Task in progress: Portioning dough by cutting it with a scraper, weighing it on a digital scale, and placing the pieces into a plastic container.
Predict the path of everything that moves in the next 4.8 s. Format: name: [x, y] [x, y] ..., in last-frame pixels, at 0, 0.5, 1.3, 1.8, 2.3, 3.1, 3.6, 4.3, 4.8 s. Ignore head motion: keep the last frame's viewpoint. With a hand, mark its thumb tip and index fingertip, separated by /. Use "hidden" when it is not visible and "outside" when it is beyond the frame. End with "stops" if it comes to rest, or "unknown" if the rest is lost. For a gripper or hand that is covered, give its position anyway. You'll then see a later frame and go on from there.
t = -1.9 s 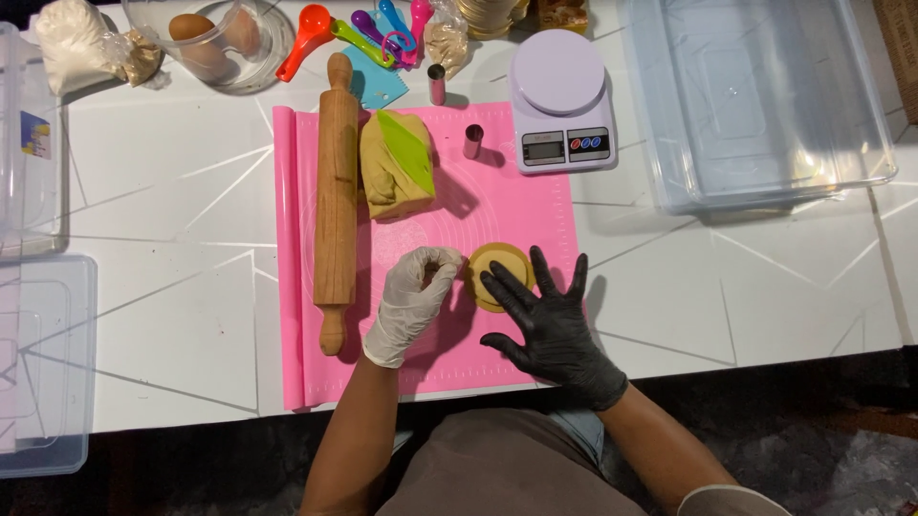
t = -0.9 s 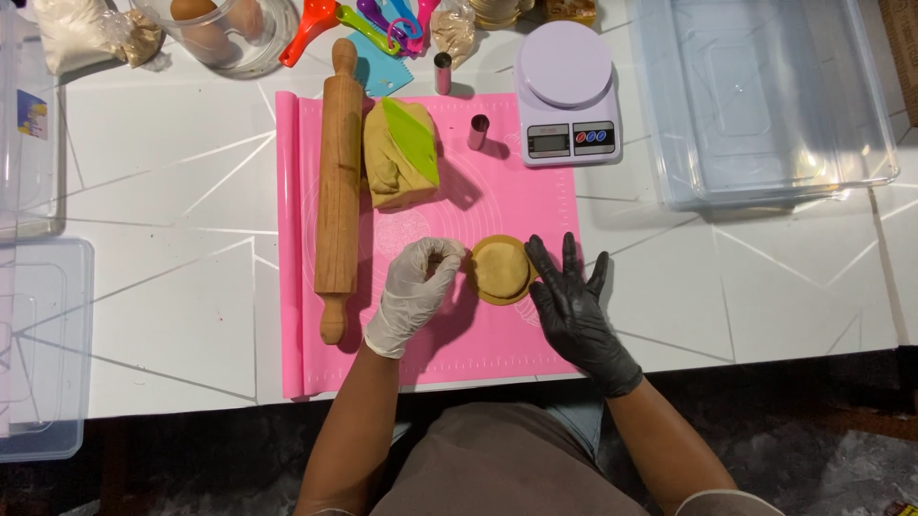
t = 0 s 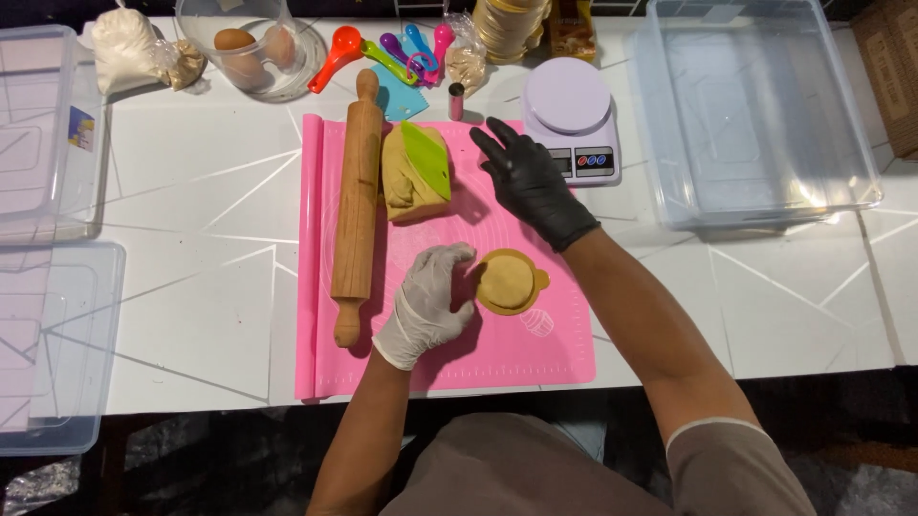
small metal tube cutter: [492, 158] [517, 176] [508, 255] stops
left hand: [471, 303]/[469, 254] [505, 305]/[471, 230] [464, 271]/[468, 267] [463, 273]/[465, 269] [465, 273]/[467, 268] [462, 269]/[467, 255] [484, 298]/[475, 269] [470, 278]/[473, 270] [469, 277]/[471, 271]
right hand: [485, 164]/[467, 133] [525, 181]/[511, 164] [512, 257]/[507, 245] [512, 260]/[507, 249] [511, 260]/[504, 249] [514, 258]/[502, 256] [514, 262]/[510, 262] [504, 264]/[509, 252] [502, 261]/[518, 253]

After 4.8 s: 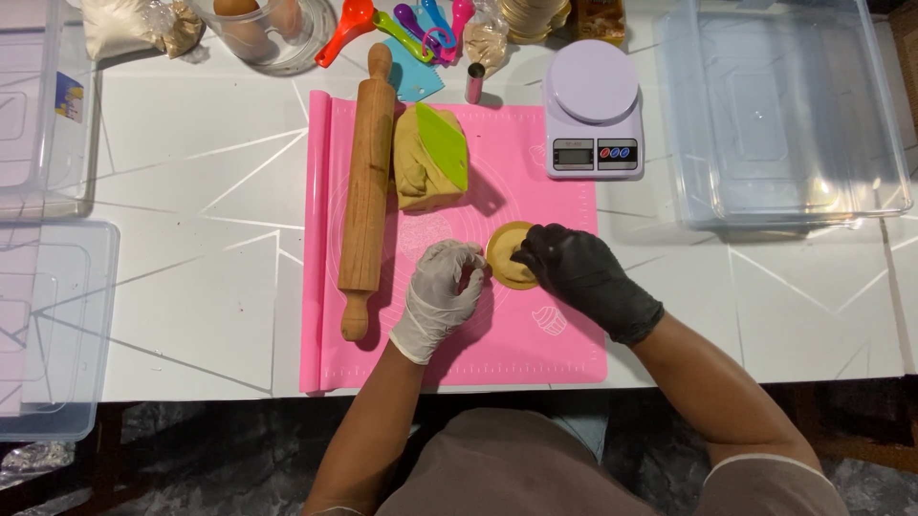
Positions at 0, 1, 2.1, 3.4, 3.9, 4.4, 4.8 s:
small metal tube cutter: [519, 252] [522, 252] [521, 252] [524, 250] [528, 247] [544, 211] [527, 210]
left hand: [481, 272]/[484, 266] [476, 271]/[478, 268] [476, 270]/[475, 278] [476, 272]/[480, 270] [479, 272]/[475, 277] [481, 267]/[482, 260] [512, 248]/[492, 214]
right hand: [517, 257]/[534, 249] [535, 257]/[520, 253] [519, 263]/[532, 254] [522, 269]/[508, 229] [529, 245]/[521, 227] [557, 190]/[560, 187] [542, 197]/[536, 203]

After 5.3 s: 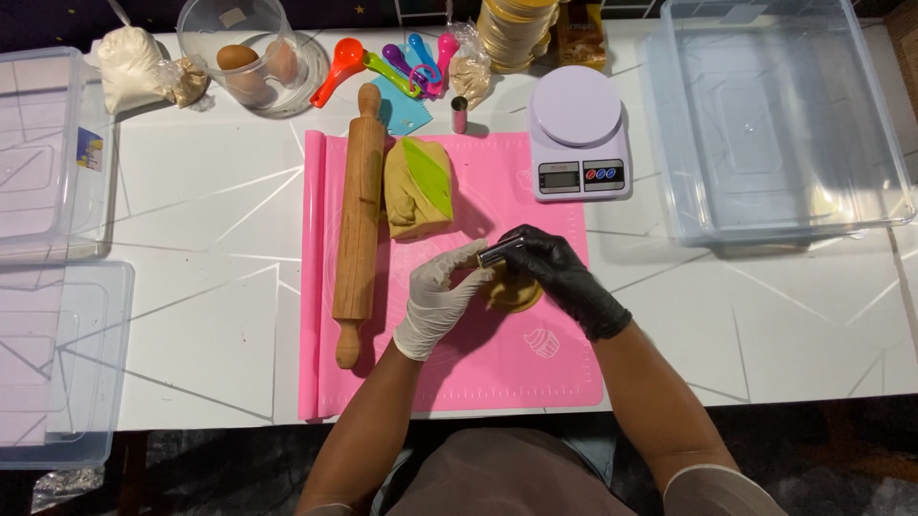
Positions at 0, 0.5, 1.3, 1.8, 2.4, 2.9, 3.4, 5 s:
round dough disc (doughnut): [512, 284] [512, 284] [512, 284] [512, 284] [510, 278] [551, 244] [691, 100] [690, 57]
round gold cake board: [514, 288] [514, 288] [514, 288] [514, 288] [512, 283] [551, 247] [691, 103] [694, 64]
small metal tube cutter: [501, 252] [492, 249] [501, 183] stops
left hand: [498, 268]/[483, 241] [479, 267]/[466, 239] [397, 208]/[389, 186] [467, 301]/[459, 273] [477, 300]/[477, 281] [476, 293]/[475, 279] [474, 289]/[474, 281] [469, 285]/[468, 281]
right hand: [498, 253]/[492, 263] [485, 248]/[479, 256] [489, 192]/[492, 173] [562, 277]/[559, 255] [549, 266]/[552, 265] [590, 249]/[589, 232] [731, 115]/[736, 101] [729, 70]/[721, 60]

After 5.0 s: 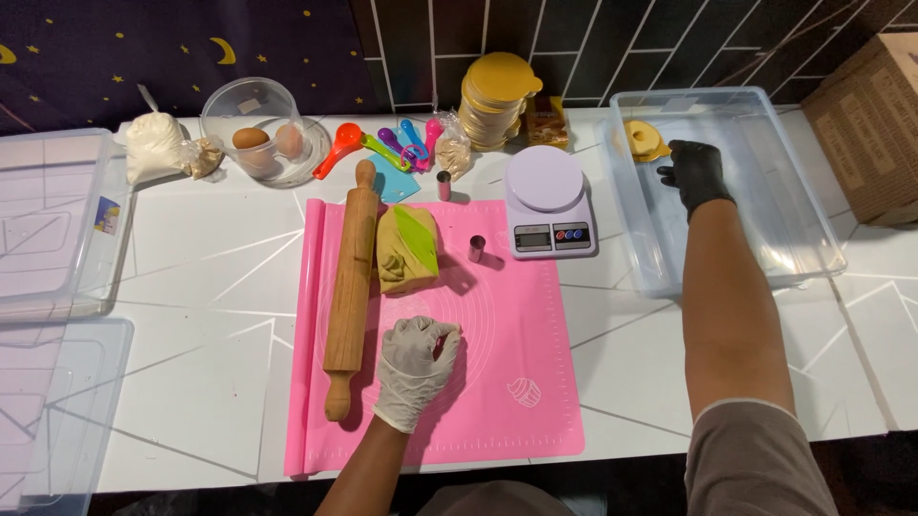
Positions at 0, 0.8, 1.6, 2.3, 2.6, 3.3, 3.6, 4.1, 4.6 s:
green plastic dough scraper: [417, 238] [417, 238] [416, 240] [395, 250] [388, 248] stops
left hand: [456, 337]/[454, 333] [438, 332]/[436, 323] [396, 295]/[381, 247] [395, 297]/[389, 278] [392, 296]/[387, 282] [388, 293]/[374, 285] [391, 294]/[380, 265] [389, 291]/[379, 265] [391, 282]/[382, 275]
right hand: [674, 148]/[667, 141] [500, 268]/[498, 258] [433, 262]/[423, 229] [415, 267]/[403, 230] [406, 260]/[388, 228] [404, 269]/[390, 232] [400, 275]/[381, 232] [401, 272]/[389, 235] [407, 280]/[388, 241]

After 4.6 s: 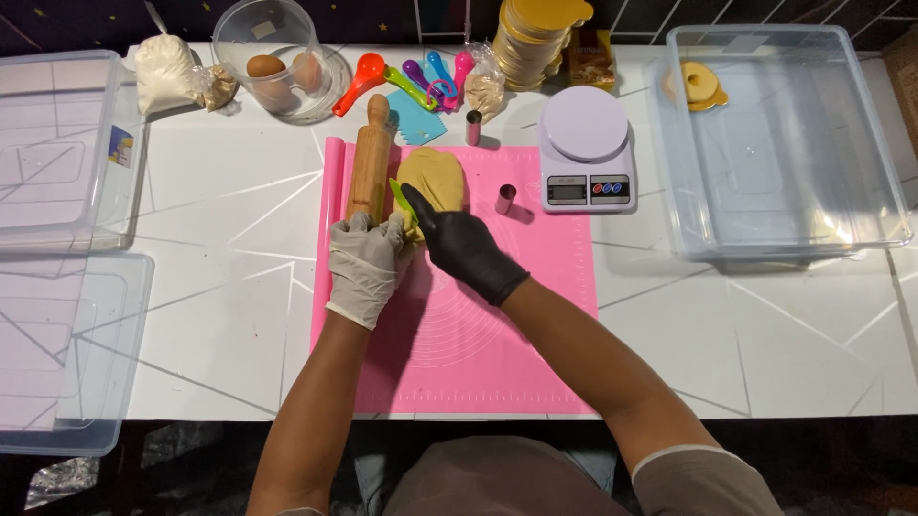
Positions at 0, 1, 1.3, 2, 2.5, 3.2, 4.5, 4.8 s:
green plastic dough scraper: [402, 198] [392, 194] [416, 210] [424, 217] [437, 223] stops
small ragged piece of dough: [409, 229] [409, 239] [397, 231] [408, 250] [462, 282] [496, 281] [548, 234] [595, 127]
left hand: [412, 233]/[402, 225] [409, 228]/[397, 248] [398, 247]/[391, 225] [403, 263]/[401, 242] [456, 289]/[460, 273] [450, 286]/[453, 260] [449, 284]/[450, 268] [451, 284]/[450, 271]
right hand: [428, 232]/[409, 189] [405, 197]/[396, 186] [439, 233]/[424, 189] [436, 235]/[449, 220] [507, 269]/[495, 258] [503, 300]/[496, 271] [539, 245]/[531, 224] [594, 127]/[591, 107]

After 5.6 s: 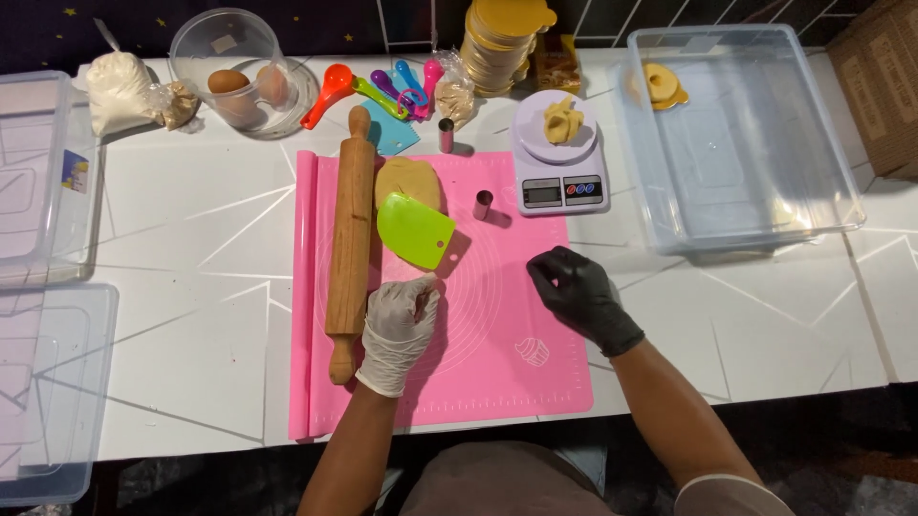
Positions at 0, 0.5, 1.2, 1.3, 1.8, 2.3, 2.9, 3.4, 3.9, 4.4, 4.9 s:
small ragged piece of dough: [562, 122] [562, 122] [549, 184] [536, 237] [536, 256] [536, 256] [534, 254] [532, 255] [531, 255] [567, 133] [561, 130]
right hand: [533, 271]/[530, 269] [581, 197]/[582, 185] [545, 181]/[545, 163] [532, 233]/[527, 214] [574, 222]/[570, 186] [571, 224]/[572, 193] [542, 260]/[543, 231] [529, 265]/[526, 237] [530, 264]/[524, 242] [565, 137]/[568, 116] [559, 229]/[559, 222]

